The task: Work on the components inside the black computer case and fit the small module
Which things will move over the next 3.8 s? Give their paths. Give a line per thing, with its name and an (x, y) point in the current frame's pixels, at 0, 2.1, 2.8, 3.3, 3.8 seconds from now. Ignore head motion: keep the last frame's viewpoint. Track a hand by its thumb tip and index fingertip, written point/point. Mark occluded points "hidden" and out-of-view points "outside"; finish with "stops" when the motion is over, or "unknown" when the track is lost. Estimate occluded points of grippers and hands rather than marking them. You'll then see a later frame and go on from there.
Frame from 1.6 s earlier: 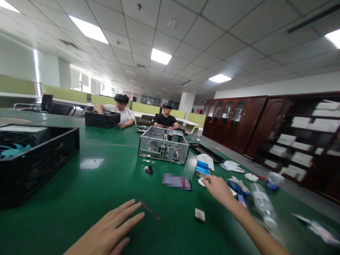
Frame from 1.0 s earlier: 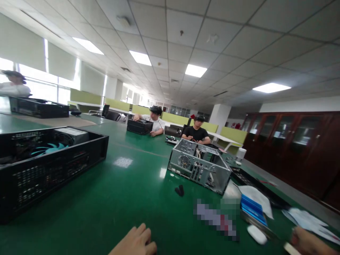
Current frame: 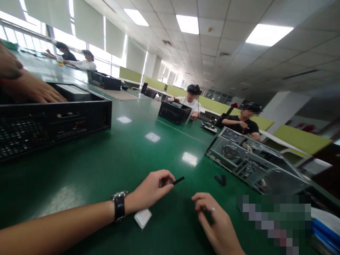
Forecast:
small square processor module: (205, 210) (287, 206) (208, 179) hidden hidden
black computer case with red board: (174, 112) (165, 204) (167, 205) (68, 118) (68, 118)
dark round CPU cooler: hidden hidden (150, 182) (117, 187) (138, 177)
left hand: (175, 186)/(176, 185) (154, 196)/(169, 186) (146, 181)/(165, 175) (52, 196)/(161, 167) (105, 181)/(168, 171)
right hand: (199, 208)/(196, 212) (289, 216)/(270, 194) (209, 183)/(205, 174) unknown

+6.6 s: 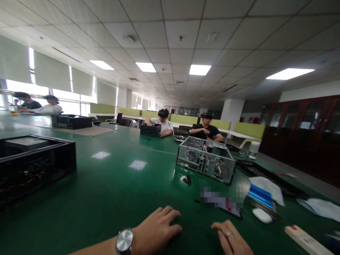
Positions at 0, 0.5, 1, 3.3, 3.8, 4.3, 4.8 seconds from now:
small square processor module: hidden (214, 236) (222, 242) hidden (171, 151) (165, 190) (147, 193)
black computer case with teal fan: (150, 130) (150, 130) (150, 130) (150, 130) (150, 130) (119, 198) (118, 148)
teal CPU cooler fan: hidden hidden hidden (110, 192) (137, 181) (124, 143) (124, 143)
left hand: (175, 233)/(183, 230) (157, 202)/(164, 205) (133, 170)/(136, 175) (81, 193)/(129, 177) (126, 177)/(148, 184) (108, 226)/(136, 228) (141, 180)/(147, 169)
right hand: (218, 230)/(211, 223) (207, 230)/(203, 222) (210, 245)/(207, 224) (123, 160)/(126, 163) (167, 149)/(171, 152) (166, 179)/(160, 183) (148, 181)/(149, 185)

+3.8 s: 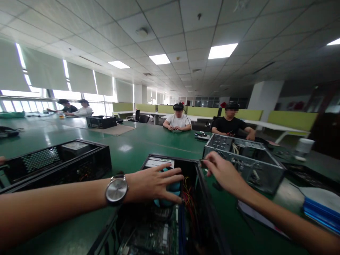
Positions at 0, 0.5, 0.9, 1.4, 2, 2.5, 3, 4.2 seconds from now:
small square processor module: (203, 163) (198, 203) (179, 203) (188, 214) (187, 214) (188, 216) (190, 220) (194, 228)
thin dark plastic strip: hidden hidden hidden hidden hidden (309, 244) (316, 249) hidden
black computer case with teal fan: (159, 212) (156, 203) (147, 156) stops
teal CPU cooler fan: (168, 191) (152, 150) (152, 150) (152, 150) (152, 150) hidden hidden hidden
left hand: (161, 192)/(186, 204) (150, 240)/(180, 253) (173, 191)/(178, 179) (192, 216)/(190, 216) (191, 213)/(190, 215) (191, 216)/(190, 217) (192, 220)/(192, 222) (194, 230)/(195, 233)
right hand: (200, 160)/(204, 163) (199, 191)/(191, 193) (179, 191)/(180, 195) (241, 222)/(240, 223) (294, 233)/(303, 233) (309, 250)/outside outside (258, 224)/(263, 234)

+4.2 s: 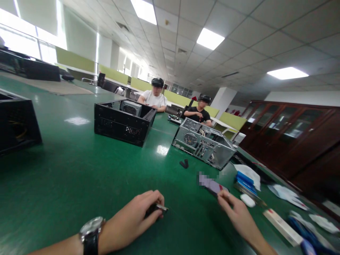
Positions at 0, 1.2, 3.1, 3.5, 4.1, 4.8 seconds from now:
small square processor module: (161, 208) (170, 189) hidden hidden (161, 200) (161, 198)
black computer case with silver heatsink: (125, 122) (136, 125) hidden (62, 124) (21, 128) (21, 128)
left hand: (161, 211)/(162, 214) (146, 127)/(143, 123) unknown
right hand: (217, 194)/(218, 201) (170, 191)/(167, 192) unknown

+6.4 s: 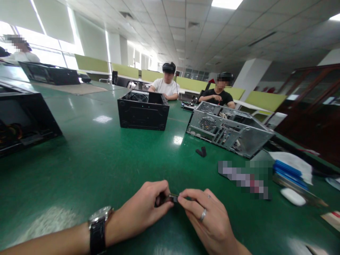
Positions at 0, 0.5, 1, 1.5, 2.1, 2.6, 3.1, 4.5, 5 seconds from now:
small square processor module: (172, 198) (172, 195) (172, 192) (171, 195) (167, 196) (180, 195) (205, 169) hidden (227, 137)
thin dark plastic strip: (177, 200) (179, 198) (181, 194) (179, 195) (172, 197) (205, 169) hidden hidden hidden
black computer case with teal fan: (143, 110) (143, 110) (143, 110) (143, 110) (143, 110) (143, 110) (148, 110) (87, 188) (87, 188)
left hand: (171, 204)/(167, 205) (171, 198)/(167, 200) (170, 195)/(166, 198) (170, 199)/(167, 203) (168, 200)/(167, 202) (181, 202)/(172, 204) (156, 104)/(154, 99) outside/(92, 200) (94, 217)/(155, 156)
right hand: (186, 202)/(177, 202) (190, 200)/(182, 199) (197, 200)/(184, 196) (192, 200)/(180, 197) (190, 200)/(178, 197) (178, 204)/(173, 192) (207, 170)/(204, 167) unknown

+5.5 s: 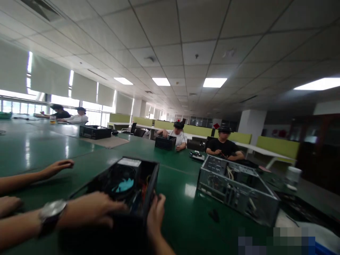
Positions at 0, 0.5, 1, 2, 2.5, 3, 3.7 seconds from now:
small square processor module: (201, 224) (180, 240) (182, 251) outside (192, 251) (241, 212) hidden
black computer case with teal fan: (117, 202) (108, 195) stops
black computer case with red board: (165, 142) (165, 142) (165, 142) (165, 142) (159, 170) (148, 227) (139, 241)
left hand: (114, 206)/(126, 196) outside/(178, 233) outside/(180, 253) outside (174, 169)/(174, 164) (164, 233)/(170, 225) (112, 239)/(151, 218)
right hand: (148, 189)/(149, 187) (175, 241)/(178, 244) (213, 244)/(207, 234) (197, 247)/(193, 241) (189, 245)/(187, 248) (236, 210)/(238, 210) unknown

